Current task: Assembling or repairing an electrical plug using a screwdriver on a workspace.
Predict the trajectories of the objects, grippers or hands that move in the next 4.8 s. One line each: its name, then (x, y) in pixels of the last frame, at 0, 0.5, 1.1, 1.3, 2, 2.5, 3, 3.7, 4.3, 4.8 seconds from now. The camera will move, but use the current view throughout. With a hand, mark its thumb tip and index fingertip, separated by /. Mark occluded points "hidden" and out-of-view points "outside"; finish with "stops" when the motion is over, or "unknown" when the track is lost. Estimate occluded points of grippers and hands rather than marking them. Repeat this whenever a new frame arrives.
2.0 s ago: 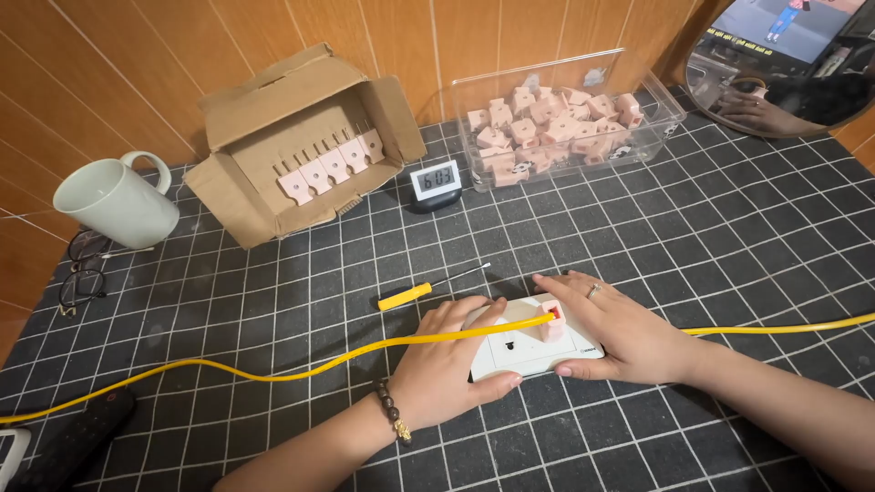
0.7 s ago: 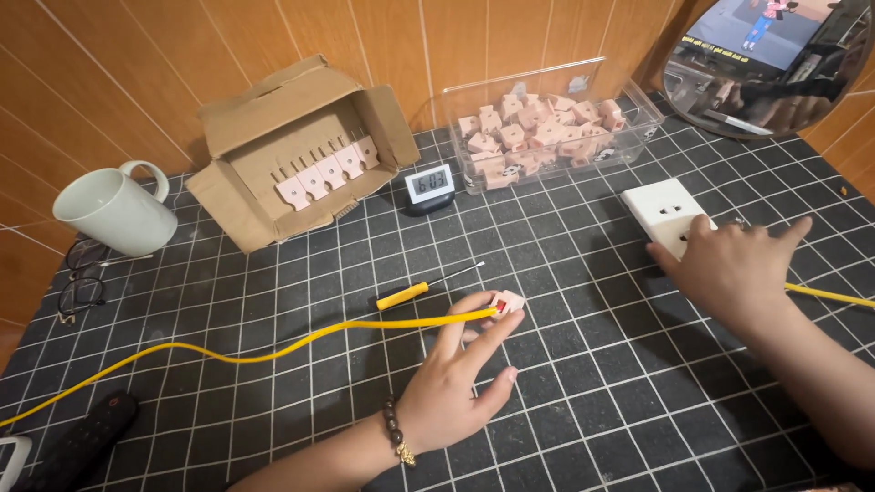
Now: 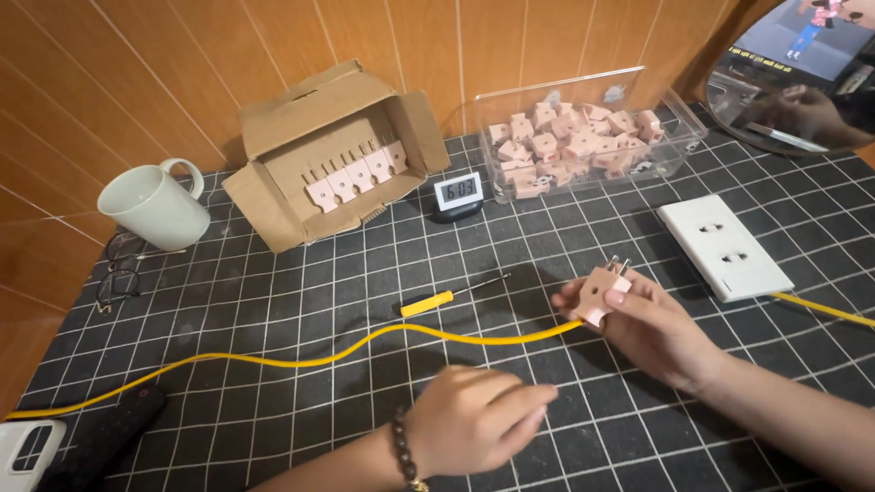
yellow-handled screwdriver: (448, 297) (451, 272) (508, 319) (511, 316) (516, 324) (498, 311) stops
pink plug body shell: (600, 294) (577, 301) (575, 300) (573, 302) (568, 301) (569, 300) (570, 300) stops
left hand: (538, 402)/(547, 391) (438, 313)/(462, 279) (504, 327)/(504, 310) (501, 322)/(504, 315) (507, 335)/(519, 325) (489, 323)/(501, 307) (490, 327)/(494, 311) (487, 320)/(494, 304) (488, 326)/(499, 298) (489, 325)/(497, 309)
right hand: (603, 303)/(577, 291) (590, 298)/(550, 281) (591, 295)/(551, 281) (589, 294)/(549, 283) (582, 298)/(547, 288) (581, 302)/(552, 291) (580, 300)/(556, 287) (577, 306)/(556, 293) (577, 305)/(558, 294) (577, 306)/(562, 296)

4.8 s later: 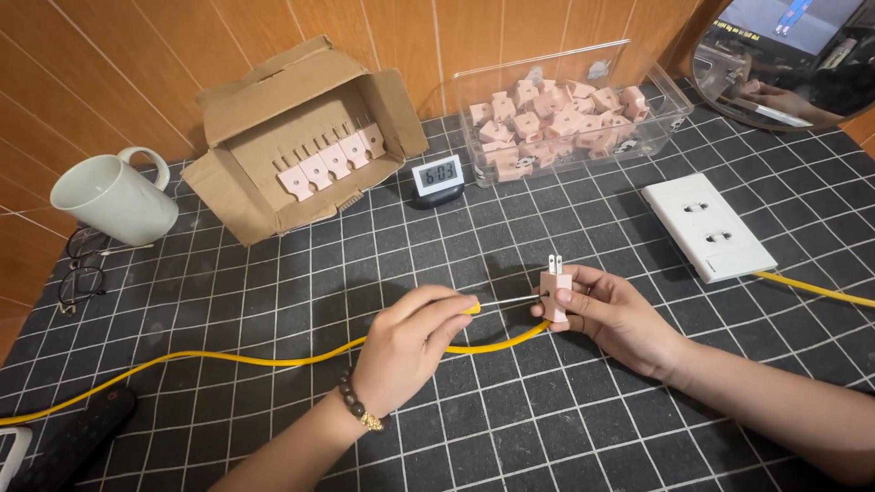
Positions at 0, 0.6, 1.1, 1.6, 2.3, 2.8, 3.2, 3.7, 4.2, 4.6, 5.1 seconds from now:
yellow-handled screwdriver: (473, 307) (470, 313) (475, 312) (471, 313) (481, 317) (482, 385) (475, 373) (477, 374) (475, 376) (481, 382) (484, 317)
pink plug body shell: (555, 297) (553, 301) (558, 297) (558, 300) (563, 288) (560, 300) (591, 278) (633, 248) stops
pink plug cover shell: hidden hidden hidden hidden (574, 299) (579, 300) (561, 278) (577, 246) (598, 237) stops
metal plug prong: hidden hidden hidden hidden hidden hidden (547, 255) (544, 259) (541, 252) (556, 268) (557, 279)
left hand: (466, 319)/(474, 302) (475, 330)/(472, 300) (463, 320)/(481, 307) (458, 311)/(465, 306) (470, 320)/(485, 304) (502, 363)/(489, 355) (498, 347)/(485, 345) (499, 349)/(485, 347) (499, 345)/(484, 343) (501, 351)/(485, 353) (489, 341)/(479, 293)
right hand: (559, 297)/(544, 287) (554, 305)/(542, 288) (555, 298)/(547, 289) (556, 302)/(547, 291) (574, 266)/(548, 273) (568, 280)/(542, 270) (587, 255)/(581, 218) (549, 310)/(535, 270) (544, 370)/(515, 282) (583, 270)/(560, 279) (573, 283)/(564, 278)

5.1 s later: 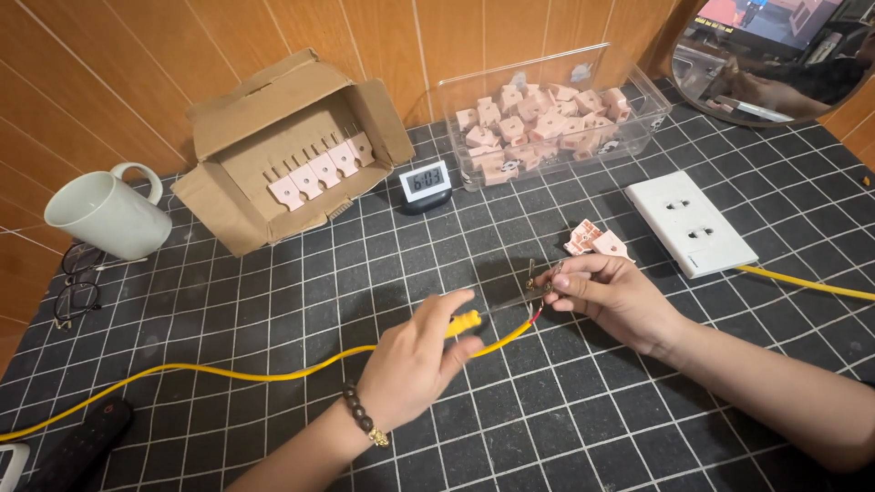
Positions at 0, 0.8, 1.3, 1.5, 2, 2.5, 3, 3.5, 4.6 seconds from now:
yellow-handled screwdriver: (472, 320) (464, 312) (467, 315) (469, 320) (460, 324) (456, 322) (474, 390) (473, 390) (456, 316)
metal plug prong: (544, 280) (546, 287) (546, 288) (546, 291) (543, 292) (542, 291) (546, 293) (539, 284) (507, 266)
metal plug prong: (530, 279) (535, 287) (537, 287) (536, 289) (532, 288) (531, 287) (531, 286) (531, 276) (547, 296)
left hand: (477, 343)/(467, 297) (446, 318)/(464, 305) (448, 328)/(470, 305) (459, 332)/(471, 310) (443, 321)/(453, 312) (442, 308)/(437, 318) (485, 363)/(471, 357) (489, 355)/(472, 357) (457, 318)/(452, 309)
right hand: (560, 284)/(551, 279) (560, 287)/(547, 284) (560, 291)/(550, 287) (554, 294)/(548, 294) (553, 299)/(546, 298) (552, 293)/(543, 294) (558, 293)/(546, 292) (556, 281)/(539, 259) (556, 297)/(544, 288)

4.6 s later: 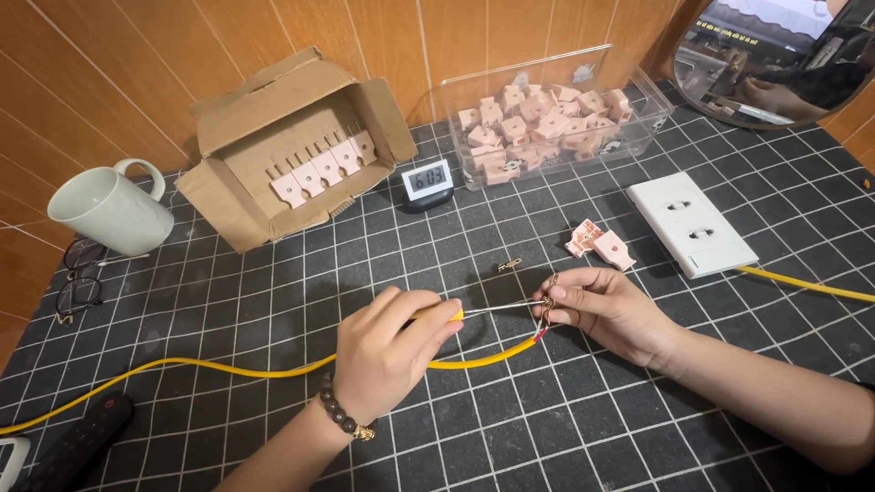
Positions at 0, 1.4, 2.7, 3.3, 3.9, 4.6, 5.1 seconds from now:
yellow-handled screwdriver: (458, 314) (451, 305) (437, 317) (489, 439) (483, 416) (479, 425) (487, 428)
yellow electrical cable: (291, 374) (291, 372) (266, 336) (273, 327) stops
pink plug body shell: (612, 250) (612, 250) (612, 250) (612, 250) (578, 298) (534, 362) (535, 372)
metal plug prong: (548, 295) (549, 294) (547, 303) (525, 398) (514, 370) (521, 366) (522, 372)
left hand: (459, 316)/(454, 307) (439, 306)/(442, 283) (421, 294)/(426, 271) (505, 383)/(517, 378) (480, 354)/(499, 362) (478, 357)/(505, 357) (488, 365)/(509, 357)
right hand: (557, 297)/(545, 287) (557, 291)/(549, 285) (546, 290)/(540, 295) (529, 396)/(512, 387) (604, 267)/(599, 229) (524, 379)/(531, 400) (517, 391)/(541, 408)

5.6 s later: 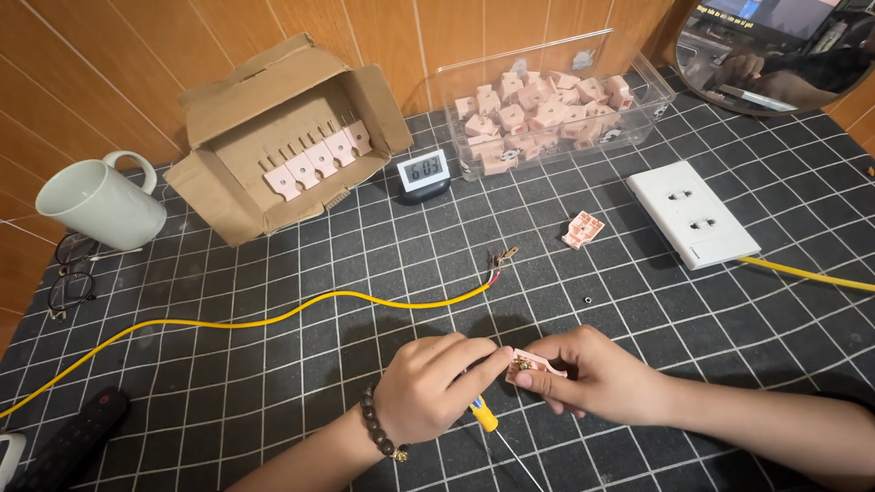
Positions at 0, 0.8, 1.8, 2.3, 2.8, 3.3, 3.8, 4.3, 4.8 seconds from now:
yellow-handled screwdriver: (488, 422) (447, 293) (473, 325) (474, 325) (481, 325) (479, 330) (486, 334) (480, 329) (455, 292)
pink plug body shell: (535, 366) (567, 278) (568, 279) (563, 284) (561, 289) (560, 292) (559, 295) (562, 292) (553, 261)
metal plug prong: (524, 365) (553, 270) (551, 270) (547, 274) (543, 278) (542, 282) (541, 285) (543, 278) (546, 242)
left hand: (492, 361)/(507, 347) (449, 308)/(452, 289) (469, 332)/(472, 322) (470, 332)/(470, 319) (480, 342)/(482, 316) (475, 339)/(476, 325) (484, 338)/(481, 353) (479, 338)/(486, 329) (448, 296)/(463, 311)
right hand: (514, 381)/(549, 401) (550, 281)/(538, 285) (553, 288)/(540, 269) (550, 293)/(539, 271) (547, 298)/(540, 276) (544, 298)/(536, 284) (544, 302)/(533, 280) (546, 300)/(540, 282) (555, 249)/(540, 277)

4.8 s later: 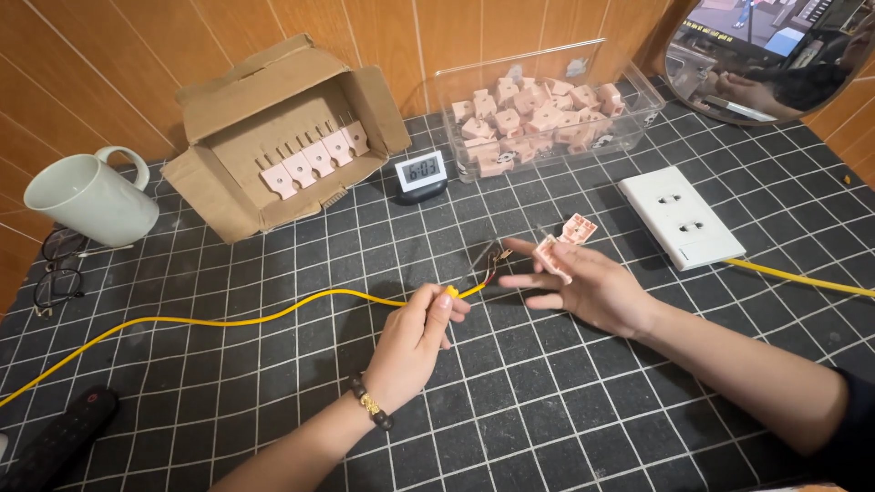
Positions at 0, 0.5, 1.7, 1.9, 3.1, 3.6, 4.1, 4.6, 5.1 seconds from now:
yellow-handled screwdriver: (453, 291) (424, 277) (468, 389) (465, 362) (467, 348) (470, 310) (466, 316) (478, 323) (470, 321)
pink plug body shell: (551, 260) (539, 289) (545, 295) (541, 304) (529, 345) (551, 281) stops
metal plug prong: (500, 256) (495, 298) (493, 390) (496, 362) (513, 333) (540, 266) stops
metal plug prong: (543, 242) (528, 278) (536, 273) (528, 281) (517, 323) (552, 263) stops
left hand: (446, 295)/(460, 310) (434, 285)/(433, 283) (473, 384)/(485, 383) (488, 367)/(495, 360) (489, 353)/(486, 334) (465, 325)/(467, 306) (460, 325)/(462, 312) (484, 352)/(475, 301) (456, 328)/(464, 317)
right hand: (552, 249)/(537, 277) (535, 275)/(510, 304) (541, 288)/(520, 298) (534, 299)/(530, 322) (523, 353)/(517, 366) (544, 281)/(539, 298) (542, 288)/(540, 304) (542, 292)/(531, 287) (547, 290)/(535, 282)

